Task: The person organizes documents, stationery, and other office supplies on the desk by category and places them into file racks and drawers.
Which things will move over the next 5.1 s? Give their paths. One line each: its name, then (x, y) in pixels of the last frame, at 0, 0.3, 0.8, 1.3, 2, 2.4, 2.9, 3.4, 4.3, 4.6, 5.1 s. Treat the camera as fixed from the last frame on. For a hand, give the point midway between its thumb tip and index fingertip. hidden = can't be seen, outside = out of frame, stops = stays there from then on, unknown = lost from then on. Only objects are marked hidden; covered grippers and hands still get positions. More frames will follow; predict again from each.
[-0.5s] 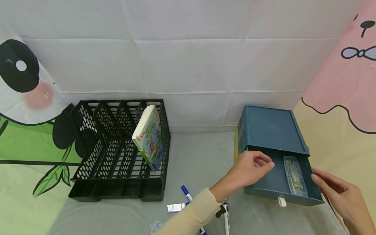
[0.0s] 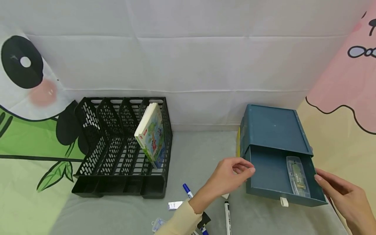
clear plastic case with red and white label: (159, 226) (159, 226) (159, 226) (159, 226) (159, 226) (159, 226) (172, 231) (172, 234) (176, 227) (180, 221) (187, 212)
left hand: (248, 170) (233, 177) (211, 185) (189, 191) (173, 205) (175, 213) (170, 230) (168, 234) (172, 221) (176, 214) (183, 202)

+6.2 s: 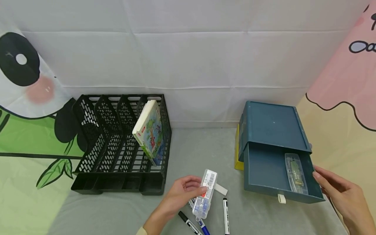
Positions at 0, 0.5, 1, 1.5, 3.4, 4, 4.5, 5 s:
clear plastic case with red and white label: (205, 194) (218, 185) (236, 171) (255, 165) hidden hidden (281, 172) (281, 171)
left hand: (199, 183) (212, 174) (228, 162) (247, 158) unknown

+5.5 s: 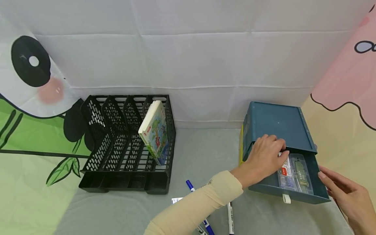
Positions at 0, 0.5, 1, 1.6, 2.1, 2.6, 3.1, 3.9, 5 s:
blue drawer with white pull tab: (287, 174) (287, 174) (287, 174) (287, 174) (287, 174) (286, 174) (286, 170) (282, 160) (279, 155)
left hand: (279, 151) (270, 138) (266, 139) stops
right hand: (315, 169) (315, 168) (316, 169) (323, 182) (295, 196) (282, 196) (280, 189) (274, 167) (273, 154)

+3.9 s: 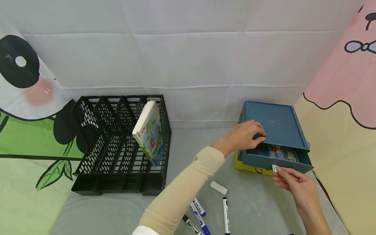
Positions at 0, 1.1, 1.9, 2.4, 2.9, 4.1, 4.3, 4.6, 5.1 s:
blue drawer with black cord loop: hidden (269, 162) (268, 162) (268, 162) (267, 165) (270, 178) stops
right hand: (269, 166) (267, 153) (266, 163) (262, 164) (263, 173) (268, 200) (268, 201) (269, 202) (272, 200)

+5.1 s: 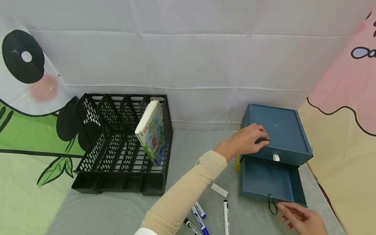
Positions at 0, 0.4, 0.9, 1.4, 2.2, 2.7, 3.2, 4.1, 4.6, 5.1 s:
left hand: (262, 143) (262, 142) (262, 143) (262, 142) (246, 146) (234, 155) (226, 172) (221, 204) (222, 217) (222, 215)
right hand: (274, 204) (284, 192) (297, 175) (294, 178) stops

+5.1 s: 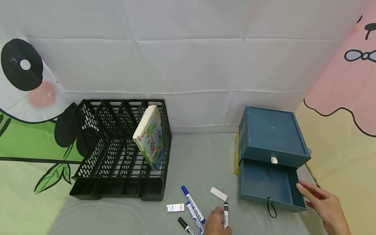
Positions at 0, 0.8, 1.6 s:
white marker with black cap: (226, 223) (228, 211) (246, 202)
left hand: (221, 219) (224, 206) (243, 192)

